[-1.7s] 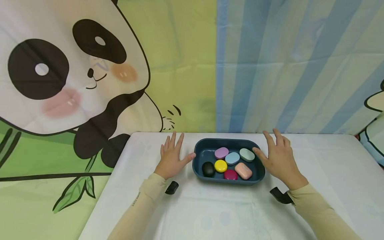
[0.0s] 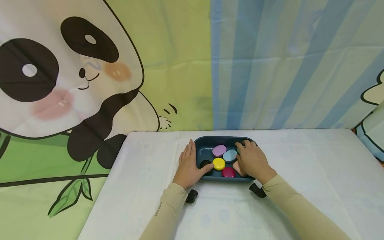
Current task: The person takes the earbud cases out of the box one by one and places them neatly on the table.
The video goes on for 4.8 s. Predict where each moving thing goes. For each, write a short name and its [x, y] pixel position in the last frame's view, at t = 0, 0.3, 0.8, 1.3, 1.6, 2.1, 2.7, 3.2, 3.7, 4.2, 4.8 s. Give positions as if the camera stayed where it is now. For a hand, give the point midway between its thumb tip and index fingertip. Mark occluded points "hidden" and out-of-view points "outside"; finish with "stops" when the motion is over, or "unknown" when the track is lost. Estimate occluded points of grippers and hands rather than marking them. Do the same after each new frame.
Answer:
mint green oval earbud case: hidden hidden hidden hidden hidden hidden [239, 148] [242, 146] [249, 143] [258, 141] [261, 144]
right hand: [236, 150] [238, 153] [239, 151] [239, 152] [239, 153] [238, 151] [241, 151] [243, 147] [250, 143] [260, 141] [264, 144]

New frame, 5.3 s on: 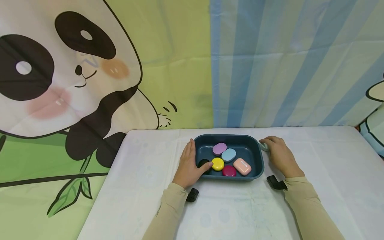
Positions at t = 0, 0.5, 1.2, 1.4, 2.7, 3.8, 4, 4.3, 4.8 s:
light blue oval earbud case: [229, 155] [229, 155] [229, 155] [229, 155] [226, 157] [228, 156] [228, 155] [230, 153] [235, 150]
right hand: [265, 144] [265, 141] [243, 145] [238, 147] [225, 159] [227, 158] [227, 157] [229, 155] [234, 151]

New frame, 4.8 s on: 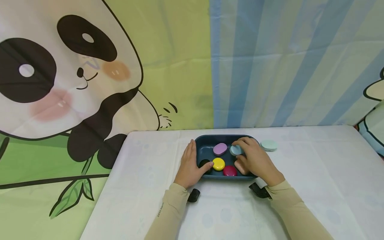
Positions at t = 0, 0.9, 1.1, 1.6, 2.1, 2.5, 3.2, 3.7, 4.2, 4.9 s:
light blue oval earbud case: [236, 150] [253, 142] [259, 141] [271, 140] [277, 140] [282, 141] [283, 144] [283, 144] [284, 144] [287, 145]
right hand: [235, 151] [252, 144] [256, 141] [269, 140] [275, 140] [281, 141] [282, 145] [281, 143] [272, 140] [252, 141]

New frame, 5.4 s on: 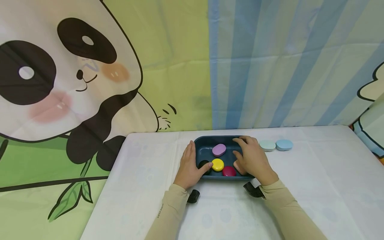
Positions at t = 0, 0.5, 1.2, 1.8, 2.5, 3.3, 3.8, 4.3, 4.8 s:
purple oval earbud case: [219, 149] [219, 149] [219, 149] [219, 151] [224, 151] [236, 150] [249, 145] [262, 143] [277, 143]
right hand: [233, 146] [220, 151] [213, 154] [215, 155] [221, 152] [234, 150] [247, 146] [261, 143] [276, 144]

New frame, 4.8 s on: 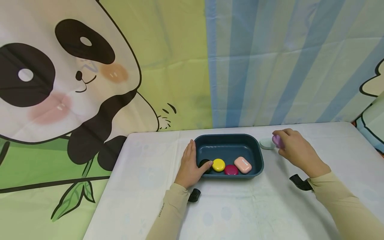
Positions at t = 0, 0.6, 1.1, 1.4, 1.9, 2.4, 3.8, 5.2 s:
purple oval earbud case: [277, 141] [293, 138] [301, 138] [302, 139] [300, 141] [305, 142] stops
right hand: [276, 143] [293, 140] [302, 140] [304, 142] [298, 139] [300, 138] [254, 145] [239, 166]

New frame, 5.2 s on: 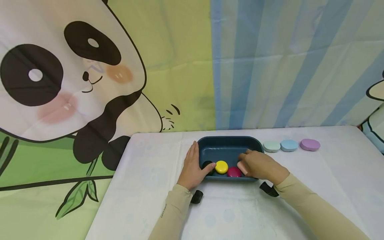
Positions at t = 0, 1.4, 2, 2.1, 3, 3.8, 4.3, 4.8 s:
peach pink rectangular earbud case: [242, 167] [243, 159] [249, 154] [252, 154] [272, 151] [271, 160] stops
right hand: [242, 168] [243, 163] [248, 156] [250, 156] [274, 152] [266, 158] [268, 158] [268, 154]

